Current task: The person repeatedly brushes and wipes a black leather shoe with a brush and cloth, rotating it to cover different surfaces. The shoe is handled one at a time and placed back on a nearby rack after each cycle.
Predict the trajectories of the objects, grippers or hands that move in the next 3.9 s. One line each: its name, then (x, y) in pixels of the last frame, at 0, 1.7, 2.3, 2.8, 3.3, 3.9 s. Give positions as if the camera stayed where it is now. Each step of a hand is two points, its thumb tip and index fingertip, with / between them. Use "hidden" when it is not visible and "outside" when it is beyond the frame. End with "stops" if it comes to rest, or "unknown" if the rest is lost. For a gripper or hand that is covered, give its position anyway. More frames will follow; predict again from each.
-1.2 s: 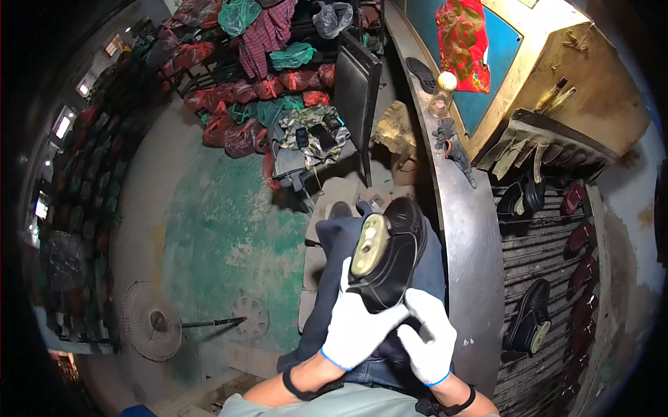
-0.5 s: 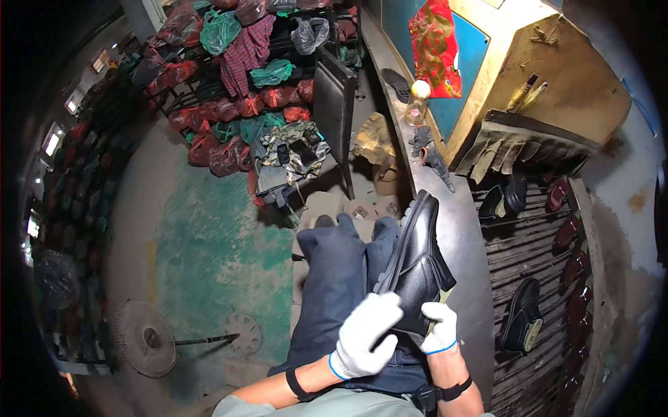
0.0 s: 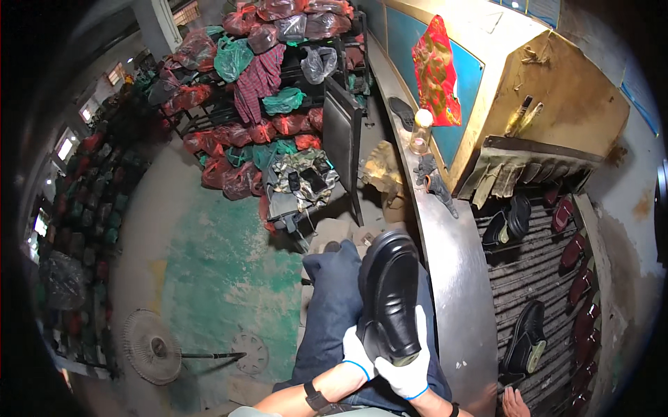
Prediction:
black leather shoe on a last: (391, 295) (418, 341) (521, 316) stops
black leather shoe on a last: (497, 229) (497, 229) (497, 229) (497, 229) (501, 242) (504, 270)
black rubber sole: (519, 216) (519, 216) (519, 216) (461, 262) (380, 313) (393, 310)
left hand: (371, 321)/(390, 312) (400, 276)/(406, 269) (388, 301)/(393, 297) (403, 281)/(410, 262) (375, 301)/(373, 276) (382, 285)/(398, 269)
right hand: (372, 362)/(416, 311) (442, 375)/(431, 323) (516, 268)/(539, 252) (443, 321)/(464, 297) (493, 243)/(508, 240) (514, 302)/(493, 271)

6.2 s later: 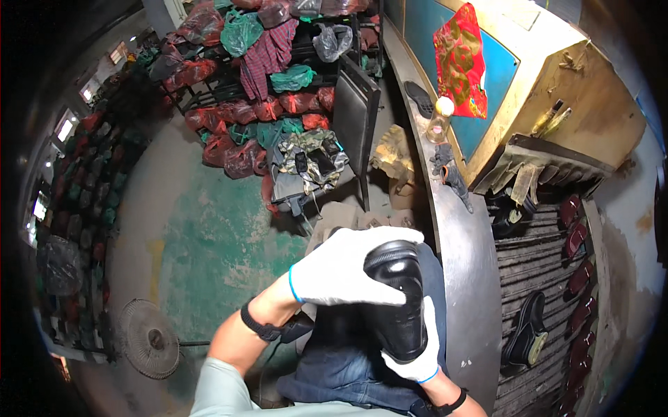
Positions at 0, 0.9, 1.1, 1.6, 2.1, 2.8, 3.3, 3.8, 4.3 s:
black leather shoe on a last: (398, 302) (384, 318) (376, 297) (382, 266) (388, 273) (396, 322) (407, 324) (383, 341) (378, 340)
black rubber sole: (388, 250) (395, 379) (383, 351) (388, 323) (390, 314) (362, 302) (369, 320) (362, 300) (356, 292)
left hand: (402, 307)/(418, 239) (379, 387)/(396, 376) (377, 382)/(387, 365) (378, 335)/(376, 304) (378, 311)/(371, 291) (394, 375)/(380, 327) (350, 303)/(370, 289) (377, 331)/(372, 281) (366, 301)/(363, 271)
right hand: (380, 350)/(411, 300) (408, 411)/(391, 394) (395, 381)/(380, 359) (392, 344)/(402, 318) (397, 321)/(414, 292) (436, 338)/(412, 321) (419, 376)/(414, 314) (372, 396)/(404, 323) (381, 395)/(400, 326)

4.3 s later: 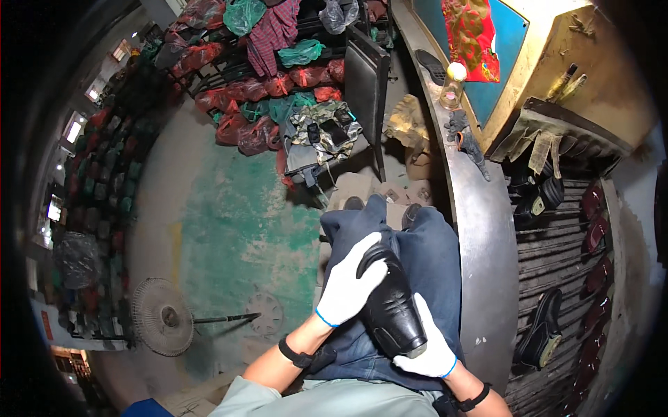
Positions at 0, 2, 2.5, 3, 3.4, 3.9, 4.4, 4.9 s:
black leather shoe on a last: (391, 304) (549, 283) stops
black leather shoe on a last: (528, 207) (528, 207) (528, 207) (540, 231) (522, 265) (442, 288) (425, 289) (418, 287)
black rubber sole: (551, 191) (558, 200) (452, 282) (427, 287) (428, 297) (404, 266) (415, 221) (413, 220)
left hand: (381, 266)/(378, 236) (427, 284)/(441, 283) (426, 275)/(427, 256) (408, 260)/(414, 237) (409, 256)/(425, 243) (395, 221)/(426, 209) (398, 242)/(434, 208) (393, 241)/(432, 214)
right hand: (394, 367)/(416, 295) (556, 209)/(554, 207) (500, 267)/(517, 262) (541, 238)/(538, 229) (526, 300)/(509, 264) (414, 358)/(470, 295) (402, 360)/(453, 301) (395, 356)/(443, 298)

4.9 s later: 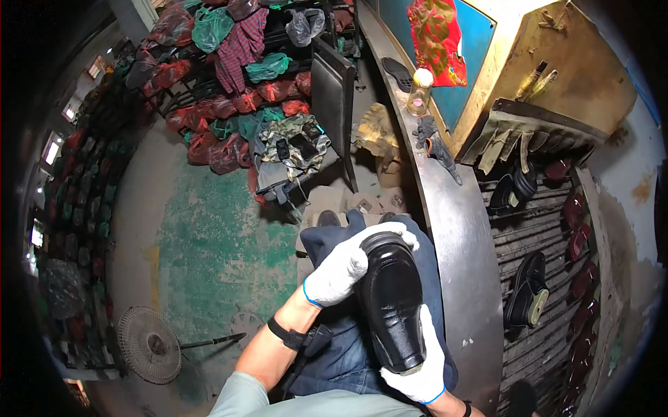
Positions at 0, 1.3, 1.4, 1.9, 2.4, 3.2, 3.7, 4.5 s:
black leather shoe on a last: (392, 304) (389, 296) (388, 297) (373, 265) (376, 266) (376, 304) (398, 300) (358, 335)
black rubber sole: (379, 241) (407, 379) (404, 362) (393, 318) (382, 296) (356, 322) (364, 295) (336, 281)
left hand: (361, 263)/(403, 228) (376, 373)/(393, 361) (385, 369)/(403, 356) (378, 329)/(380, 296) (371, 284)/(360, 265) (396, 355)/(354, 299) (332, 312)/(358, 306) (356, 311)/(328, 261)
right hand: (380, 370)/(423, 310) (421, 413)/(403, 393) (414, 401)/(396, 382) (406, 343)/(400, 305) (397, 294)/(405, 266) (434, 325)/(418, 301) (411, 347)/(406, 294) (349, 356)/(379, 285)

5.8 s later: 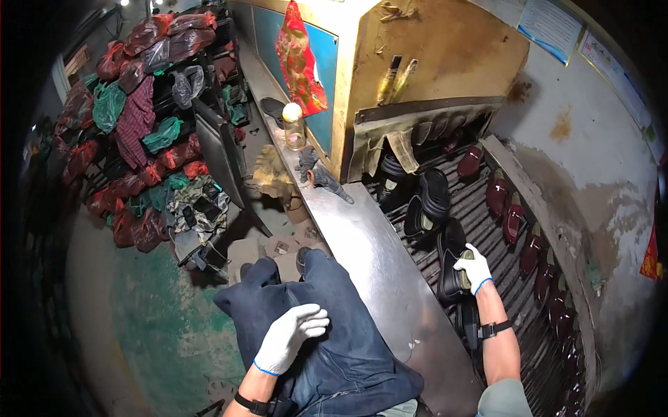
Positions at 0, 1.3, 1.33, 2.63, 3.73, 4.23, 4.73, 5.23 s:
black leather shoe on a last: (452, 263) (461, 278) stops
black leather shoe on a last: (417, 219) (428, 219) (432, 222) (300, 345) (298, 344) (320, 334) (286, 322) (288, 310)
black rubber sole: (434, 194) (300, 355) (301, 355) (291, 281) (317, 316) (386, 387) (363, 367) (343, 354)
left hand: (293, 311)/(317, 307) (281, 318)/(285, 293) (280, 316)/(287, 291) (248, 319)/(281, 271) (336, 404)/(350, 389) (337, 395)/(348, 378) (308, 378)/(298, 353) (287, 333)/(270, 312)
right hand: (458, 263)/(464, 244) (440, 226)/(433, 223) (446, 231)/(435, 227) (335, 399)/(341, 332) (317, 329)/(301, 280) outside/(338, 415) (335, 386)/(306, 362) (309, 339)/(310, 307)

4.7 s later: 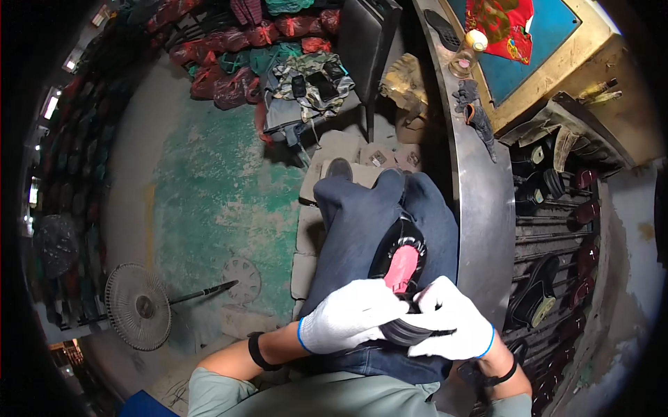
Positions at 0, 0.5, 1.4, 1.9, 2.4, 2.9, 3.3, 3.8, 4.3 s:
black leather shoe on a last: (401, 263) (402, 253) (402, 292) (417, 304) (368, 319) (403, 319) (414, 333) (531, 280) (552, 281)
black rubber sole: (407, 326) (405, 272) (374, 270) (379, 299) (360, 274) (366, 310) (376, 329) (519, 274) hidden
black rubber sole: hidden hidden (566, 210) (566, 210) (566, 210) (566, 210) (566, 210) (566, 210) (574, 226)
left hand: (386, 334)/(399, 306) (394, 275)/(385, 241) (411, 357)/(374, 292) (350, 265)/(365, 232) (371, 326)/(376, 257) (371, 227)/(404, 226) (414, 251)/(421, 250) (400, 274)/(411, 265) (421, 283)/(429, 267)
right hand: (412, 357)/(404, 322) (410, 290)/(427, 254) (445, 334)/(445, 288) (442, 337)/(418, 287) (355, 363)/(395, 278) (424, 369)/(420, 288) (428, 370)/(424, 297) (543, 287)/(552, 273) (535, 234)/(539, 228)

